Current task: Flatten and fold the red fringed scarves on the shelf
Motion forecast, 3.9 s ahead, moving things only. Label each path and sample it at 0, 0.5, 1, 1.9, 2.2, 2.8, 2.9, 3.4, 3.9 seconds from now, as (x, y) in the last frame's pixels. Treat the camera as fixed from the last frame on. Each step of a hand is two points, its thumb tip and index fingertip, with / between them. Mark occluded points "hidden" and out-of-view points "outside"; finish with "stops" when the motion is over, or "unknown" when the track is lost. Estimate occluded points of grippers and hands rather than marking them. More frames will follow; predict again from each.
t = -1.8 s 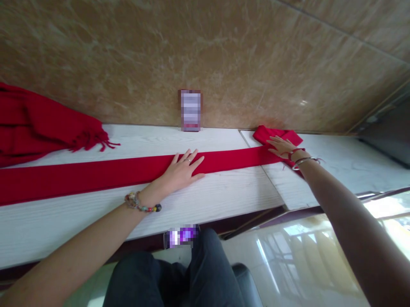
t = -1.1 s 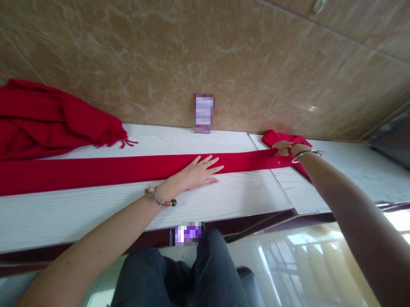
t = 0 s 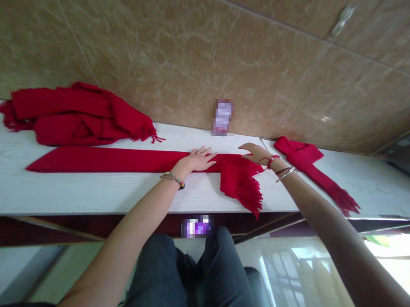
red fringed scarf: (170, 161) (190, 158) (204, 153) (200, 153) (197, 150) (196, 153) (196, 153) (198, 153) (200, 153)
left hand: (215, 163)/(216, 154) (232, 160)/(231, 151) (244, 157)/(249, 157) (237, 163)/(244, 167) (226, 160)/(234, 166) (234, 159)/(231, 161) (231, 158)/(229, 160) (234, 160)/(231, 160) (236, 165)/(235, 161)
right hand: (241, 156)/(236, 152) (254, 155)/(252, 156) unknown

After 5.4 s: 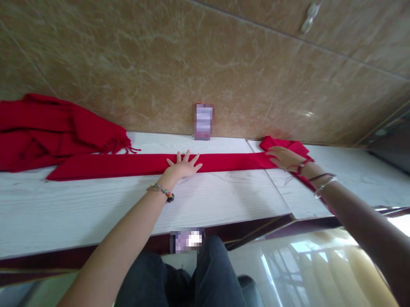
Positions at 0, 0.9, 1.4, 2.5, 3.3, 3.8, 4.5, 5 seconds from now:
left hand: (202, 165)/(198, 156) (181, 161)/(173, 155) (86, 173)/(71, 167) (146, 163)/(145, 156) unknown

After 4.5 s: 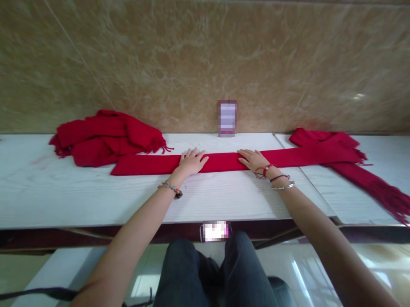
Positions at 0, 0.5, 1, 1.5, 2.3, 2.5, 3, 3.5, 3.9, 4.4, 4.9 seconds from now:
red fringed scarf: (229, 161) (229, 161) (229, 161) (229, 161) (229, 161) (233, 162) (256, 160) (252, 160) (262, 159) stops
left hand: (208, 158)/(204, 151) (202, 157)/(199, 151) (199, 158)/(199, 152) (199, 159)/(198, 153) (141, 167)/(141, 161) (125, 159)/(125, 155) (219, 165)/(221, 150) (185, 156)/(183, 154) (193, 145)/(195, 145) (205, 160)/(202, 160) (198, 168)/(200, 151)
right hand: (239, 159)/(236, 152) (241, 158)/(239, 152) (238, 159)/(235, 151) (213, 162)/(212, 155) (206, 164)/(202, 159) (205, 164)/(202, 159) (231, 146)/(225, 144) (210, 166)/(207, 161) (219, 173)/(211, 165) (217, 170)/(219, 172) (228, 170)/(233, 173)

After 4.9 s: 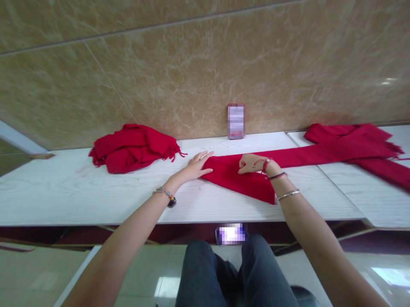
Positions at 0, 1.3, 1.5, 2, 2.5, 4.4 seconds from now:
red fringed scarf: (275, 159) (236, 153) stops
left hand: (210, 170)/(212, 154) (258, 158)/(256, 145) (268, 161)/(268, 150) (233, 162)/(236, 156) (266, 166)/(267, 156) (296, 164)/(294, 154)
right hand: (239, 171)/(245, 174) (317, 163)/(326, 150) (327, 163)/(332, 150) (331, 160)/(335, 151) (326, 146)/(329, 141) (340, 153)/(333, 148)

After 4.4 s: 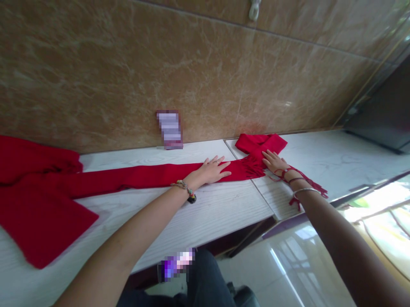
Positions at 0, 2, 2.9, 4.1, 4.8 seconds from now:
red fringed scarf: (157, 176) (159, 185) (165, 183) (159, 185) (154, 188)
left hand: (230, 174)/(229, 163) (156, 178)/(164, 169) (155, 187)/(158, 185) (164, 185)/(159, 160) (163, 185)/(164, 175)

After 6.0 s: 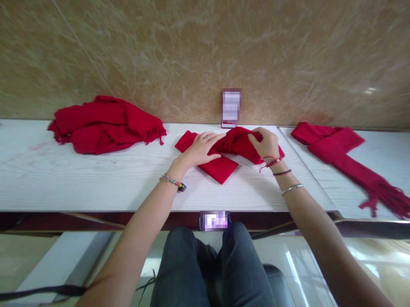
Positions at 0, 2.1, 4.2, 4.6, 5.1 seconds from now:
left hand: (218, 156)/(225, 138) (209, 146)/(209, 145) (214, 145)/(210, 143) (224, 154)/(223, 146) (219, 151)/(220, 150)

